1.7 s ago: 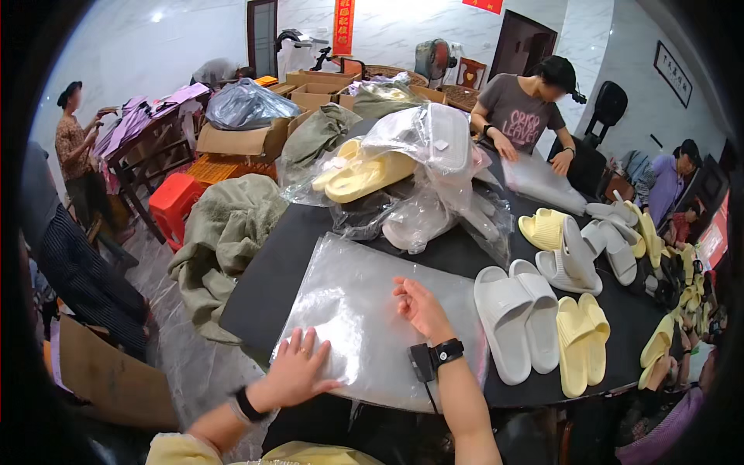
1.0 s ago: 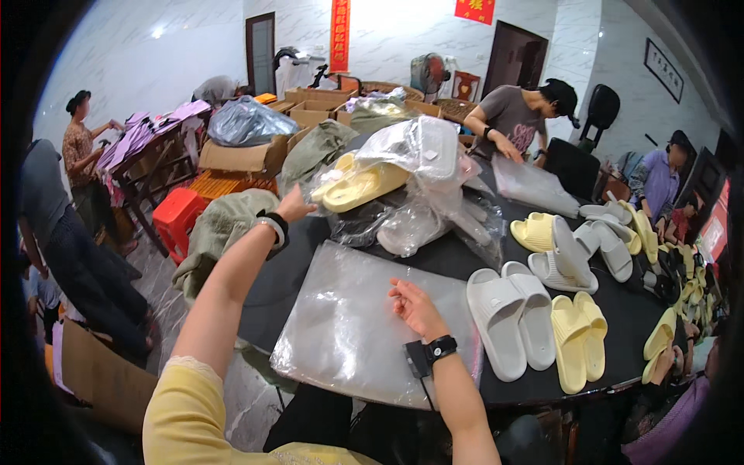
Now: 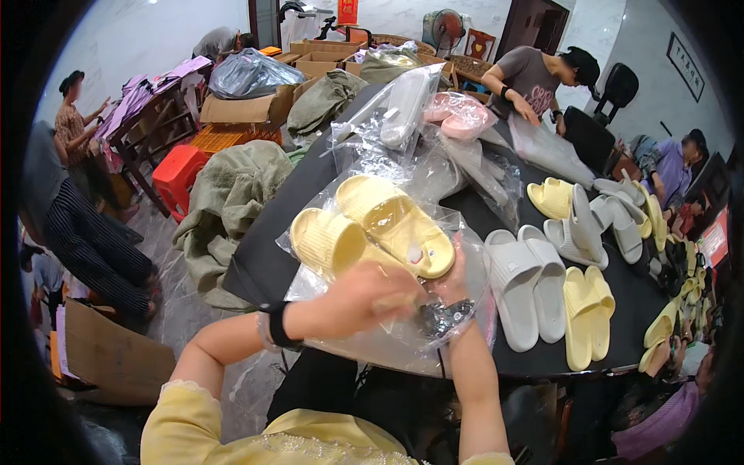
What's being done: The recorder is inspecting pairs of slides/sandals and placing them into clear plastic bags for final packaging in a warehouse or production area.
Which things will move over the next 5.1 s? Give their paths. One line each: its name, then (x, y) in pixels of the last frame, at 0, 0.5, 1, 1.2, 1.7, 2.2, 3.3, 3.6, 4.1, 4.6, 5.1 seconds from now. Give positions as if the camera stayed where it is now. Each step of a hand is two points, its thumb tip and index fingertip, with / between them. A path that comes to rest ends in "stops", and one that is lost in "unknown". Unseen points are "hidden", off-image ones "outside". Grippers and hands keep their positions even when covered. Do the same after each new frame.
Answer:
pair of yellow slides: (370, 232) (371, 241) (389, 285) (391, 286) (397, 289) (389, 289) stops
clear plastic bag with white label: (378, 246) (384, 250) (400, 291) (401, 289) (413, 295) (408, 296) (404, 288) (396, 288) (396, 288) (396, 288) (402, 292)
left hand: (397, 307)/(413, 290) (291, 216)/(288, 232) (301, 284)/(293, 260) (336, 295)/(324, 258) (345, 298)/(334, 265) (349, 301)/(335, 266) stops
right hand: (460, 232)/(421, 226) (465, 231)/(426, 224) (475, 238)/(448, 223) (476, 238)/(449, 222) (479, 252)/(462, 248) (540, 256)/(524, 256) (523, 250)/(525, 248) (485, 301)/(486, 303) (474, 338)/(471, 346) (473, 353)/(465, 351) (476, 309)/(487, 312)

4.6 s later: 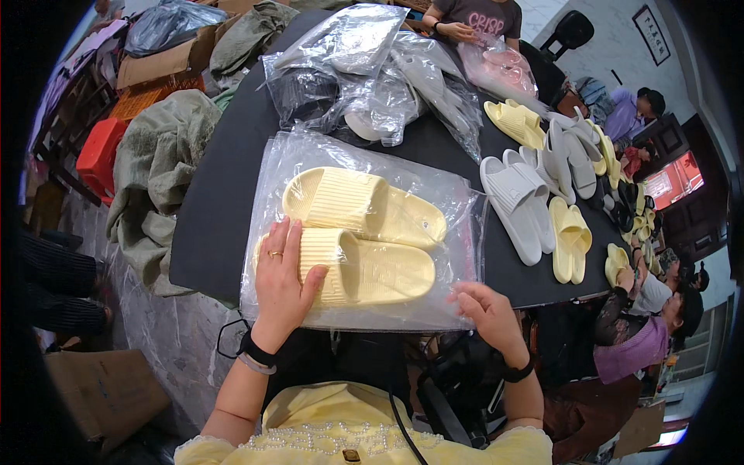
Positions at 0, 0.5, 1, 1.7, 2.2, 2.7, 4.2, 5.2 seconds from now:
pair of yellow slides: (356, 237) (356, 237) (356, 237) (356, 237) (356, 237) (356, 237) (357, 243) (484, 243)
left hand: (322, 266)/(296, 224) (322, 264)/(297, 224) (312, 266)/(290, 225) (257, 291)/(239, 288) (256, 288)/(244, 286) (250, 300)/(242, 299) (339, 284)/(312, 237) (341, 287)/(290, 233)
right hand: (462, 298)/(451, 296) (460, 251)/(470, 254) (517, 265)/(476, 269) (492, 304)/(489, 291) (480, 302)/(485, 281) (477, 301)/(478, 282) (373, 261)/(359, 225) (494, 247)/(499, 234)

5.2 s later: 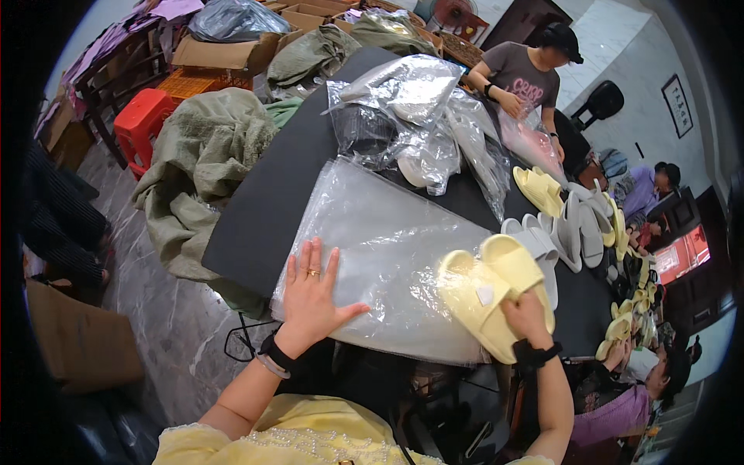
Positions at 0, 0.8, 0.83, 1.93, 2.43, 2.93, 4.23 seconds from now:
pair of yellow slides: (495, 295) (363, 271) (371, 267) (381, 239) (458, 269) (477, 275) (479, 279)
clear plastic bag with white label: (389, 277) (367, 265) stops
left hand: (365, 308)/(331, 250) (354, 308)/(343, 265) (358, 308)/(346, 259) (373, 308)/(342, 254) (373, 305)/(339, 251) (371, 307)/(339, 250) (194, 209)/(169, 242)
right hand: (504, 299)/(510, 289) (373, 277)/(384, 278) (379, 274)/(390, 276) (389, 243)/(401, 243) (465, 281)/(471, 282) (468, 334)/(472, 309) (342, 193)/(327, 189)

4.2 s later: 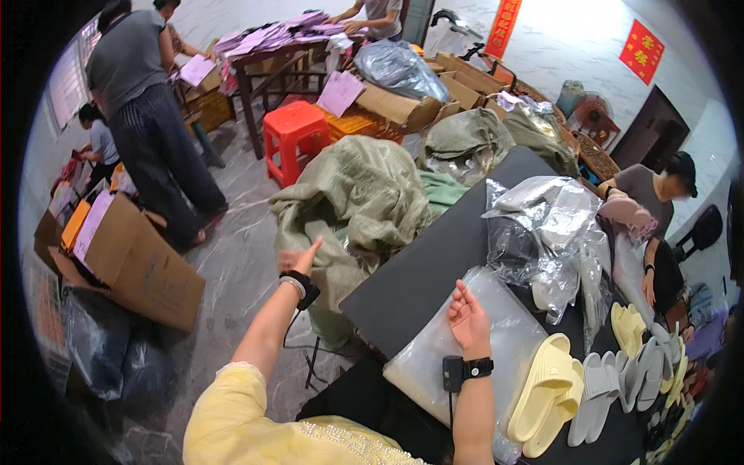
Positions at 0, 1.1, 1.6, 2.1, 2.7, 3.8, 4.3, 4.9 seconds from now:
olive green woven sack: (351, 212) (333, 131) (386, 142) (400, 199) (519, 239) (590, 311) (589, 235) (622, 250)
left hand: (322, 241)/(282, 255) (200, 103)/(192, 12) (253, 187)/(277, 176) (290, 238)/(303, 243) (285, 76)/(297, 77) unknown
right hand: (469, 290)/(458, 282) (356, 237)/(478, 162) (536, 118)/(494, 93) unknown

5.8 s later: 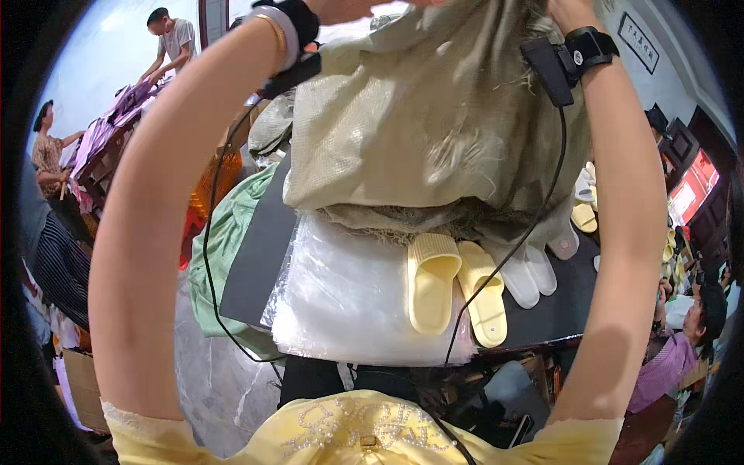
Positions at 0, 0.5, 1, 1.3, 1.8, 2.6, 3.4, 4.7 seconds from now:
olive green woven sack: (430, 122) (426, 134) (403, 163) (477, 158) (506, 135) (526, 161) (536, 231) (392, 235)
left hand: outside outside outside (487, 156)/(466, 60) (434, 171)/(466, 155) (415, 135)/(429, 117) (431, 202)/(475, 216) (382, 298)/(406, 269)
right hand: outside (474, 11)/outside (417, 35)/(439, 3) (504, 32)/(519, 12) (646, 43)/(643, 37) (622, 175)/(623, 147) (578, 337)/(605, 313) (497, 222)/(510, 199)

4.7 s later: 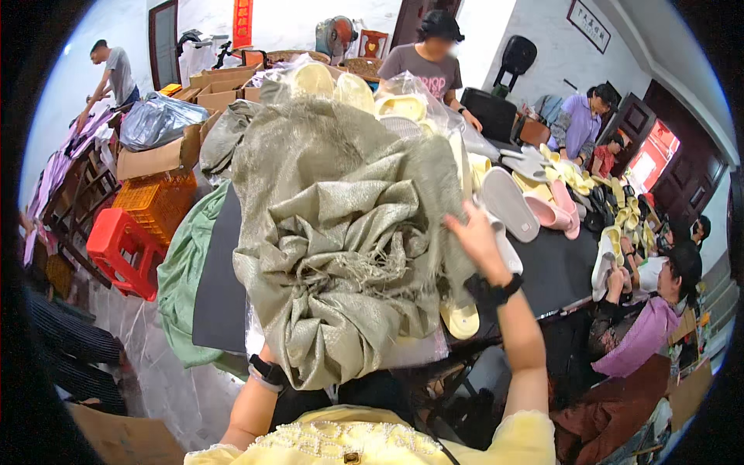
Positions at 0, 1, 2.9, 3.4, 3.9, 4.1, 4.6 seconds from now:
olive green woven sack: (343, 244) (327, 337) (355, 278) (337, 289) (383, 326) (487, 341) hidden
left hand: (342, 309)/(362, 276) (296, 352)/(310, 335) (380, 324)/(380, 293) (312, 356)/(310, 330) (295, 343)/(299, 326) (313, 342)/(317, 327) (346, 342)/(356, 338)
right hand: (447, 216)/(459, 191) (433, 299)/(419, 287) (404, 297)/(418, 278) (382, 364)/(375, 312) (434, 359)/(432, 346) (549, 397)/(563, 382) (655, 396)/(662, 391)

